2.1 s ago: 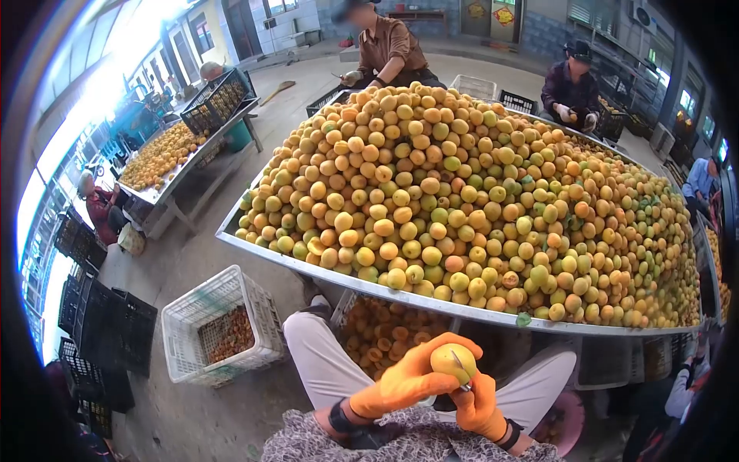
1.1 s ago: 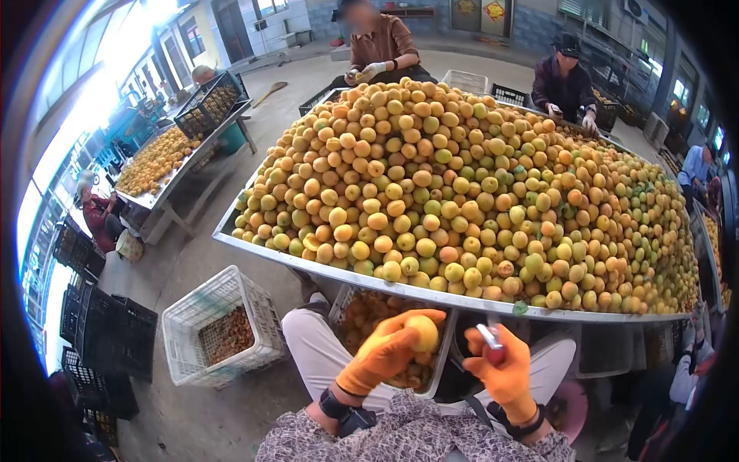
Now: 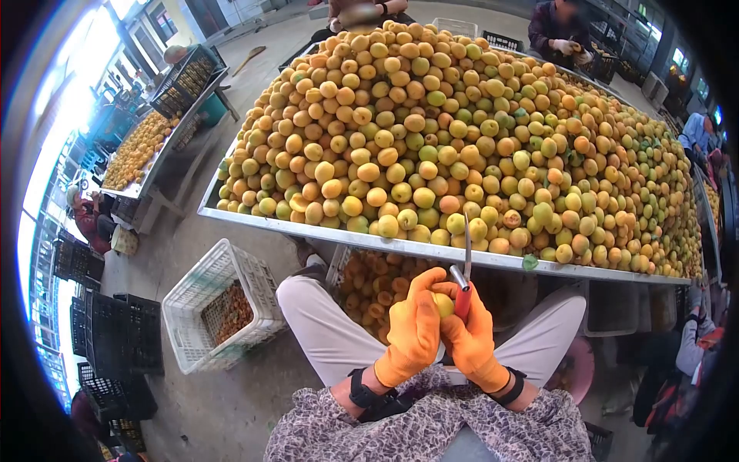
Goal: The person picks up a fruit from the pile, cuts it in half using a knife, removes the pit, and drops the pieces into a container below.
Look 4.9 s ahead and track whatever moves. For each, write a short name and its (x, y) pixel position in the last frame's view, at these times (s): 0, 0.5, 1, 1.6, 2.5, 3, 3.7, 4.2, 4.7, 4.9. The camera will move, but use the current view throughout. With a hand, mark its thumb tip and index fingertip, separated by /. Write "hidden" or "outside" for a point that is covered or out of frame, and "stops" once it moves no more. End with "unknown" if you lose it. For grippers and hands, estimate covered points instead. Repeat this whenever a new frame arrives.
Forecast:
red-handled knife: (463, 278) (479, 258) (466, 297) (476, 297) (483, 283) (483, 273) (561, 279) (550, 266) (555, 265) (562, 258)
yellow apricot: (442, 306) (456, 300) (437, 336) (445, 331) (462, 324) (460, 314) hidden hidden hidden hidden
left hand: (430, 296)/(443, 274) (380, 287)/(404, 290) (466, 357)/(443, 291) (474, 336)/(457, 298) (455, 351)/(465, 312) (434, 341)/(441, 328) (447, 240)/(453, 232) (481, 167)/(481, 149) (506, 153)/(517, 138) (505, 155)/(510, 136)
right hand: (438, 316)/(441, 294) (472, 300)/(444, 277) (436, 353)/(425, 317) (443, 342)/(438, 320) (462, 332)/(448, 310) (481, 313)/(447, 296) (541, 290)/(540, 280) (544, 289)/(539, 279) (552, 283)/(545, 273) (563, 274)/(549, 272)

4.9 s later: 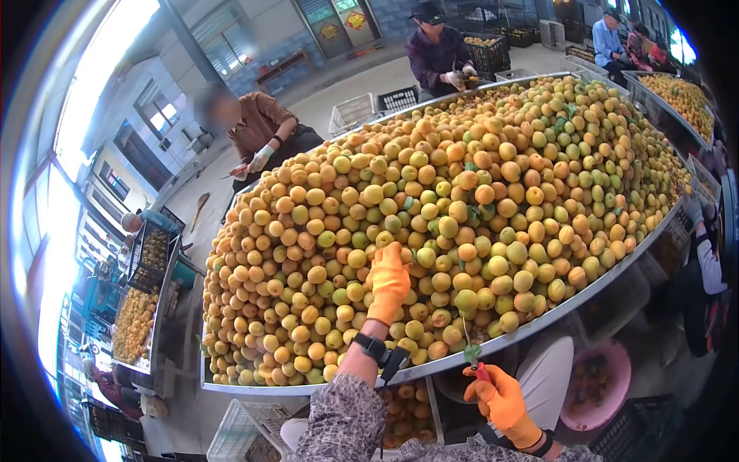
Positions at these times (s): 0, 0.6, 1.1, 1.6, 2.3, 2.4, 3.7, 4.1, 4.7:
red-handled knife: (476, 362) (407, 386) (396, 436) (384, 459) outside outside (399, 458) (394, 461) outside
yellow apricot: (398, 254) (386, 408) (361, 430) (349, 449) (346, 459) outside (350, 455) (353, 457) outside
left hand: (404, 265)/(399, 245) (400, 416)/(389, 386) (341, 441)/(372, 404) (329, 456)/(361, 426) outside/(356, 432) outside/(351, 434) outside/(361, 433) outside/(367, 435) outside/(372, 450)
right hand: (476, 381)/(469, 377) (398, 413)/(411, 395) (406, 449)/(406, 451) outside outside outside outside outside outside

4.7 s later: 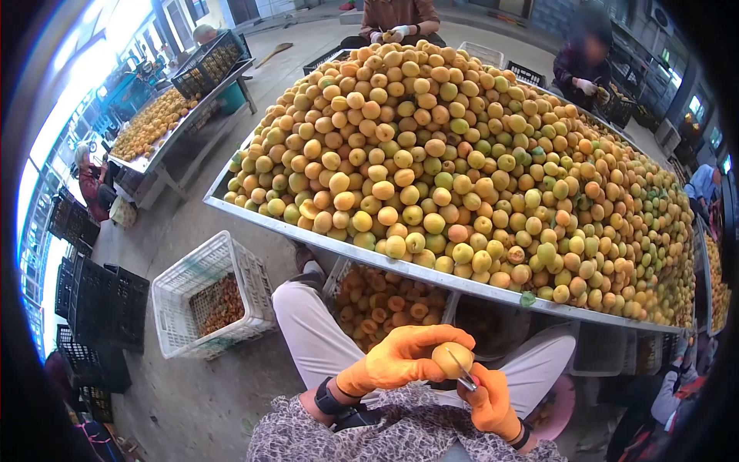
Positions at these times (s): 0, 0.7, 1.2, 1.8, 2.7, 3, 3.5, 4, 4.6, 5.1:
red-handled knife: (469, 380) (486, 385) (488, 388) (480, 379) (465, 356) (484, 333) (451, 334) (485, 297) (458, 328) (455, 334)
yellow apricot: (453, 359) (478, 371) (482, 376) (464, 363) (442, 335) (450, 339) (444, 344) (463, 333) (440, 360) (440, 358)
left hand: (441, 379)/(467, 342) (469, 398)/(501, 350) (471, 400)/(504, 354) (465, 394)/(484, 342) (447, 358)/(458, 321) (449, 330)/(465, 323) (440, 327)/(459, 310) (407, 327)/(405, 295) (433, 361)/(444, 328) (435, 351)/(448, 331)
right hand: (474, 390)/(462, 387) (486, 387)/(457, 362) (485, 390)/(457, 375) (477, 382)/(469, 384) (476, 373)/(474, 381) (457, 361)/(467, 326) (432, 366)/(445, 326) (471, 345)/(446, 315) (437, 379)/(431, 342) (436, 373)/(433, 340)

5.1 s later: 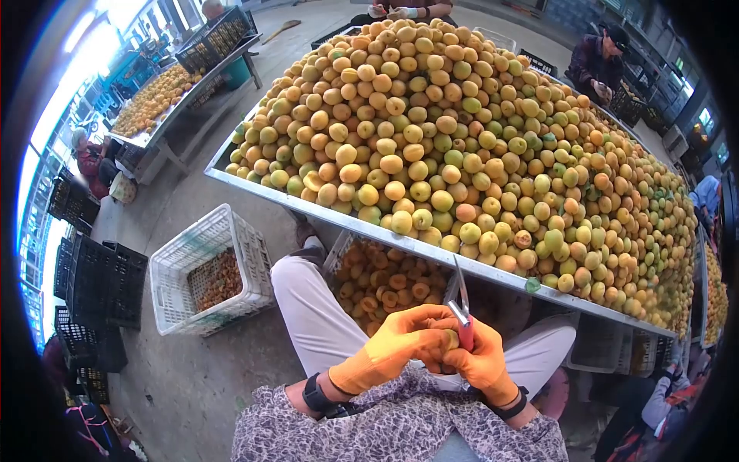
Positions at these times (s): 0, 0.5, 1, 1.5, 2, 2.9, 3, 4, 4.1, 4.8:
red-handled knife: (463, 315) (534, 296) (532, 294) (550, 313) (554, 317) (555, 308) (556, 307) (541, 332) (544, 334) (507, 306)
yellow apricot: (447, 340) (501, 318) hidden hidden hidden hidden hidden hidden hidden hidden
left hand: (443, 332)/(455, 311) (404, 311)/(417, 297) (400, 283)/(411, 284) (402, 311)/(411, 304) (407, 312)/(410, 304) (475, 197)/(467, 184) (475, 197)/(465, 184) (461, 189)/(457, 188) (459, 187)/(456, 187) (437, 269)/(447, 236)
right hand: (442, 356)/(440, 320) (497, 332)/(495, 298) (503, 315)/(509, 290) (527, 323)/(530, 309) (532, 326)/(534, 313) (537, 318)/(536, 307) (538, 317)/(537, 306) (527, 349)/(528, 332) (530, 351)/(531, 334) (515, 324)/(489, 325)

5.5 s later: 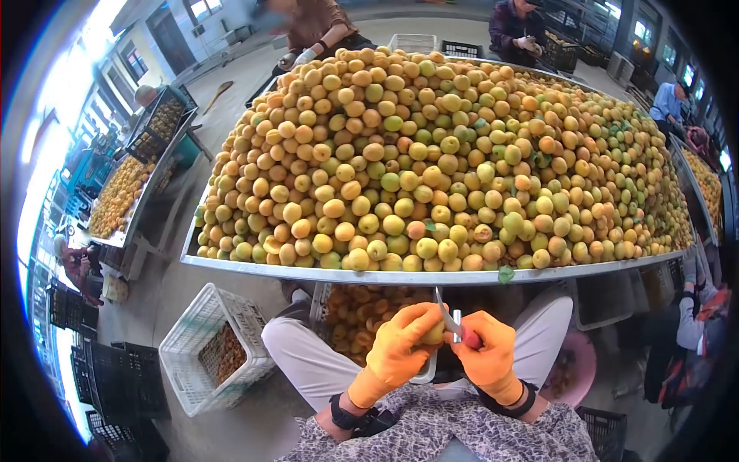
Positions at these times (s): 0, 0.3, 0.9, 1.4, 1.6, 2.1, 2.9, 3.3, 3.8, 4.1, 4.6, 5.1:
red-handled knife: (456, 328) (472, 318) (515, 315) (482, 337) (479, 342) (480, 330) (516, 314) (469, 330) (458, 347) (458, 354) (488, 373) (482, 369)
yellow apricot: (432, 330) (456, 319) (457, 319) (453, 337) (451, 342) (458, 331) (454, 307) (434, 304) (436, 323) (434, 331) (472, 359) (464, 358)
left hand: (437, 347)/(445, 309) (456, 333)/(463, 297) (462, 333)/(464, 296) (455, 352)/(463, 315) (460, 356)/(463, 320) (465, 346)/(466, 316) (470, 330)/(466, 289) (422, 316)/(443, 279) (419, 342)/(452, 301) (420, 355)/(455, 312) (465, 377)/(496, 331) (467, 391)/(486, 330)
right hand: (454, 340)/(458, 329) (461, 344)/(465, 336) (525, 326)/(506, 334) (495, 347)/(477, 363) (487, 353)/(477, 366) (483, 340)/(475, 352) (523, 323)/(506, 342) (480, 347)/(463, 364) (462, 361)/(455, 362) (457, 368)/(453, 355) (473, 378)/(461, 355) (468, 371)/(454, 360)

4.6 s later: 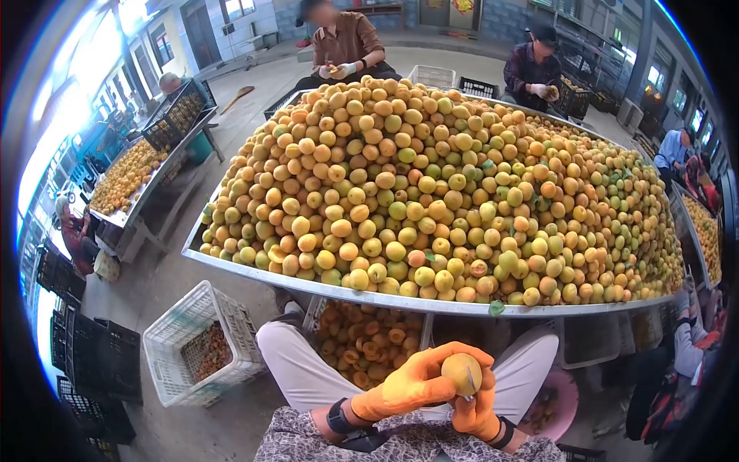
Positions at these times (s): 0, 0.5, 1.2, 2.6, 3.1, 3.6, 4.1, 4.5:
red-handled knife: (472, 392) (467, 388) (470, 387) (467, 345) (482, 333) (495, 312) (537, 307) (533, 317)
yellow apricot: (461, 373) (453, 372) (455, 371) (457, 352) (460, 348) (467, 344) (513, 332) (507, 343)
apricot half: hidden hidden hidden hidden hidden (426, 352) (469, 356) hidden
left hand: (453, 387)/(483, 352) (453, 402)/(474, 350) (454, 400)/(475, 350) (457, 341)/(468, 327) (461, 339)/(460, 314) (412, 320)/(446, 329) (478, 324)/(484, 335) (423, 354)/(426, 340)
right hand: (459, 395)/(448, 374) (455, 388)/(442, 379) (465, 391)/(453, 388) (448, 370)/(459, 339) (460, 352)/(464, 333) (485, 349)/(457, 326) (534, 338)/(503, 315) (518, 349)/(499, 326)

